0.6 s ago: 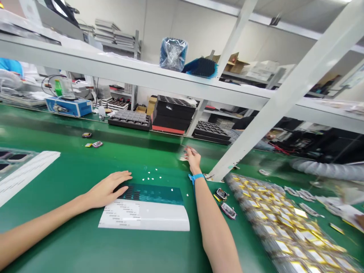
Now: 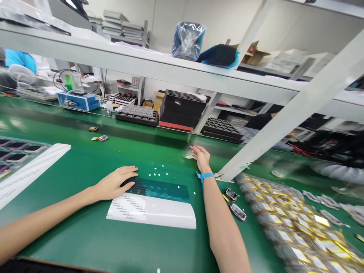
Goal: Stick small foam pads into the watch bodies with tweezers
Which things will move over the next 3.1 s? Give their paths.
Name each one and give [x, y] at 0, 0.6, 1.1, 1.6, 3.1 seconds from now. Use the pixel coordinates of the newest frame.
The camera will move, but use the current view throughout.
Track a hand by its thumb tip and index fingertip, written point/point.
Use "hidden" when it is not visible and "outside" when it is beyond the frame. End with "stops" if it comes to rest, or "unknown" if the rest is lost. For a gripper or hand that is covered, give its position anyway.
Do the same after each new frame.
metal tweezers: [195, 147] [190, 155] [195, 151] [189, 150] [139, 143]
left hand: [132, 182]/[138, 176] [133, 179]/[137, 175] [134, 178]/[137, 174] [134, 180]/[137, 175] [128, 170]/[130, 163]
right hand: [195, 144]/[194, 144] [194, 144]/[193, 143] [195, 145]/[197, 145] [189, 146]/[190, 146] [135, 148]/[134, 153]

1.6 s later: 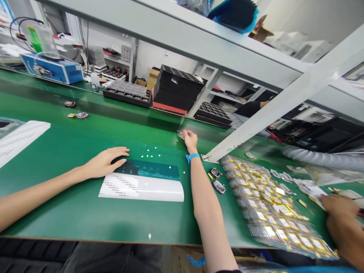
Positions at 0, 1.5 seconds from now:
metal tweezers: [182, 133] [132, 122]
left hand: [126, 161]/[129, 157] [120, 151]/[122, 144]
right hand: [182, 129]/[183, 129] [126, 128]/[126, 133]

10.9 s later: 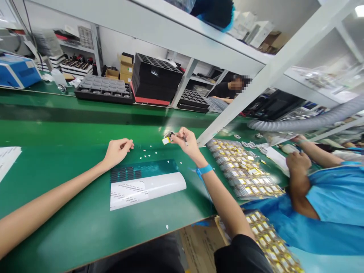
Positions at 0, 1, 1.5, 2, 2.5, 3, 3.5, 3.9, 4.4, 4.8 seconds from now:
metal tweezers: [185, 141] [168, 179] [168, 180] [166, 178] [162, 180] [162, 179] [176, 166] [169, 161] [156, 169] [155, 169]
watch body with yellow-edged battery: [169, 137] [143, 185] [144, 187] [142, 180] [141, 182] [141, 181] [139, 196] [140, 195] stops
left hand: [135, 141]/[134, 149] [147, 182]/[148, 174] [145, 181]/[150, 176] [142, 174]/[142, 170] [142, 181]/[145, 172] [144, 180]/[148, 172] [145, 182]/[148, 184] [143, 183]/[145, 186] stops
right hand: [168, 133]/[175, 137] [151, 177]/[165, 183] [151, 178]/[164, 185] [149, 179]/[159, 182] [149, 183]/[149, 182] [148, 181]/[149, 179] [171, 159]/[154, 154] [162, 160]/[160, 164] [147, 171]/[153, 181] [147, 171]/[150, 185]

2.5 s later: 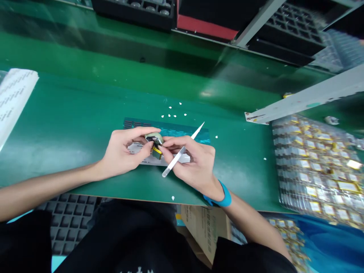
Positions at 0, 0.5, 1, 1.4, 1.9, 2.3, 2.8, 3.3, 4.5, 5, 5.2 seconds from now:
metal tweezers: [183, 150] [184, 149] [215, 137] [205, 126] [178, 134] [177, 132] [179, 130] [199, 134] [188, 132] stops
watch body with yellow-edged battery: [155, 143] [157, 143] [158, 154] [154, 148] [155, 147] [155, 146] [154, 145] [152, 140] [155, 147] stops
left hand: [154, 143]/[161, 133] [157, 143]/[165, 133] [157, 146]/[160, 149] [155, 146]/[158, 149] [155, 145]/[158, 148] [156, 144]/[155, 148] [154, 143]/[153, 146] [152, 143]/[163, 133] [156, 154]/[166, 140] stops
right hand: [162, 148]/[163, 147] [163, 146]/[164, 143] [211, 123]/[182, 109] [192, 121]/[186, 128] [164, 132]/[169, 147] [164, 132]/[165, 150] [170, 123]/[168, 143] [190, 130]/[180, 140] [176, 130]/[171, 140] stops

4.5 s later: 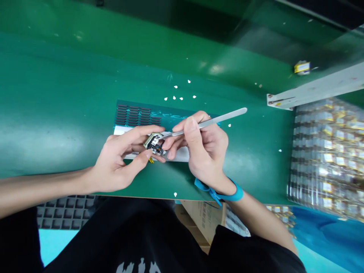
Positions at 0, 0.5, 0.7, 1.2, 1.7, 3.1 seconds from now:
metal tweezers: [205, 124] [203, 124] [202, 124] [204, 125] [254, 189] [159, 162]
watch body with yellow-edged battery: [155, 144] [156, 144] [156, 144] [156, 144] [154, 147] [76, 18]
left hand: [157, 151]/[170, 133] [157, 153]/[168, 135] [158, 152]/[168, 135] [158, 153]/[168, 135] [157, 144]/[162, 140] outside
right hand: [186, 120]/[178, 134] [186, 120]/[178, 133] [185, 119]/[178, 132] [184, 121]/[176, 135] [190, 156]/[171, 152] [152, 183]/[152, 164]

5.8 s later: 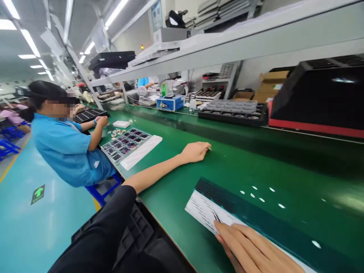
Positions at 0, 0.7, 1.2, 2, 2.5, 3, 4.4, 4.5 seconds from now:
metal tweezers: hidden [243, 211] [320, 210] [319, 210] [321, 214] [311, 217] [296, 227] [295, 227]
watch body with yellow-edged battery: hidden [201, 147] [205, 152] [205, 151] [192, 145] [200, 148] stops
small white pad: hidden hidden hidden hidden [278, 201] [256, 200] [236, 211] [236, 212]
left hand: [206, 151]/[206, 147] [201, 146]/[200, 146] [206, 150]/[204, 151] [207, 150]/[204, 151] [209, 151]/[207, 151] [261, 191]/[260, 192] [237, 212]/[240, 220] [235, 211]/[240, 219]

